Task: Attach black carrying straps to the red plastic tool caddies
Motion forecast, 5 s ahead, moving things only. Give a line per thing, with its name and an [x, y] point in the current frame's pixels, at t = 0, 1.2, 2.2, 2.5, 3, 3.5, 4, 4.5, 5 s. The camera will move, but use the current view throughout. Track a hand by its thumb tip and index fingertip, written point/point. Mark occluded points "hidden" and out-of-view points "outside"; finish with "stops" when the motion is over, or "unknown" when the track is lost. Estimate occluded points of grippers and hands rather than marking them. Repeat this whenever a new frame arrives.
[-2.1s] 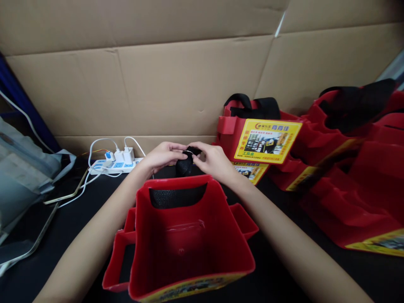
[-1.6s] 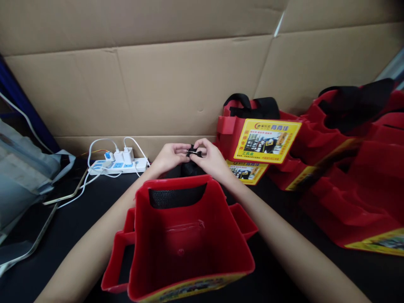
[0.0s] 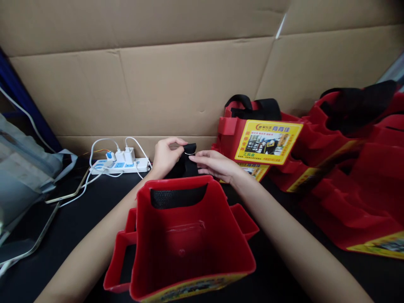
black carrying strap: [187, 160] [189, 155] [191, 156] [190, 158] [189, 161] [188, 159] [179, 147] [199, 174] [205, 177]
left hand: [183, 148]/[187, 144] [189, 155]/[189, 146] [192, 155]/[188, 148] [187, 156]/[183, 149] [187, 157]/[186, 150] [189, 155]/[188, 154] [170, 131]/[168, 131] [176, 217]/[195, 223] [154, 189]/[169, 175]
right hand: [189, 158]/[195, 158] [191, 158]/[189, 158] [192, 149]/[190, 152] [195, 155]/[193, 156] [191, 160]/[190, 163] [191, 154]/[187, 154] [190, 170]/[186, 167] [193, 149]/[190, 161] [206, 130]/[197, 130]

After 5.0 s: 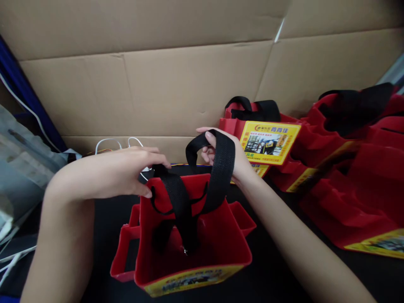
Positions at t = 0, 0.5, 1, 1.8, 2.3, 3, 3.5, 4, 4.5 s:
red plastic tool caddy: [186, 234] [184, 226] [185, 234] [186, 230] [183, 230] [273, 211] [268, 193] [278, 196] [278, 196]
black carrying strap: [205, 175] [199, 170] [195, 226] [185, 196] [186, 199] [280, 173] stops
left hand: [157, 186]/[171, 173] [173, 157]/[179, 159] [168, 218]/[182, 228] [183, 183]/[180, 171] [185, 186]/[190, 158] [146, 246]/[151, 221] [151, 256]/[160, 228] [173, 216]/[181, 197] [170, 210]/[179, 199]
right hand: [207, 131]/[198, 130] [196, 152]/[193, 146] [204, 212]/[190, 213] [189, 189]/[176, 159] [191, 190]/[180, 161] [323, 239]/[292, 218] [311, 223]/[292, 204] [186, 213]/[181, 196] [188, 213]/[181, 198]

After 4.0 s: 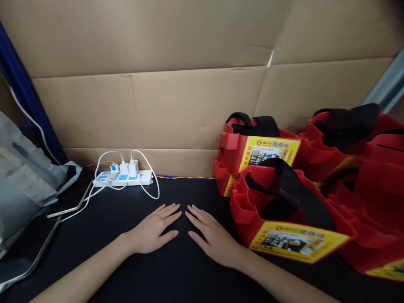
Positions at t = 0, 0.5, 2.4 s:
gold-edged smartphone: [69, 199] [69, 199] [124, 209]
left hand: [177, 234]/[185, 212] [174, 228]/[182, 214] [144, 238]/[114, 199]
right hand: [190, 231]/[184, 211] [193, 231]/[184, 214] [155, 238]/[148, 209]

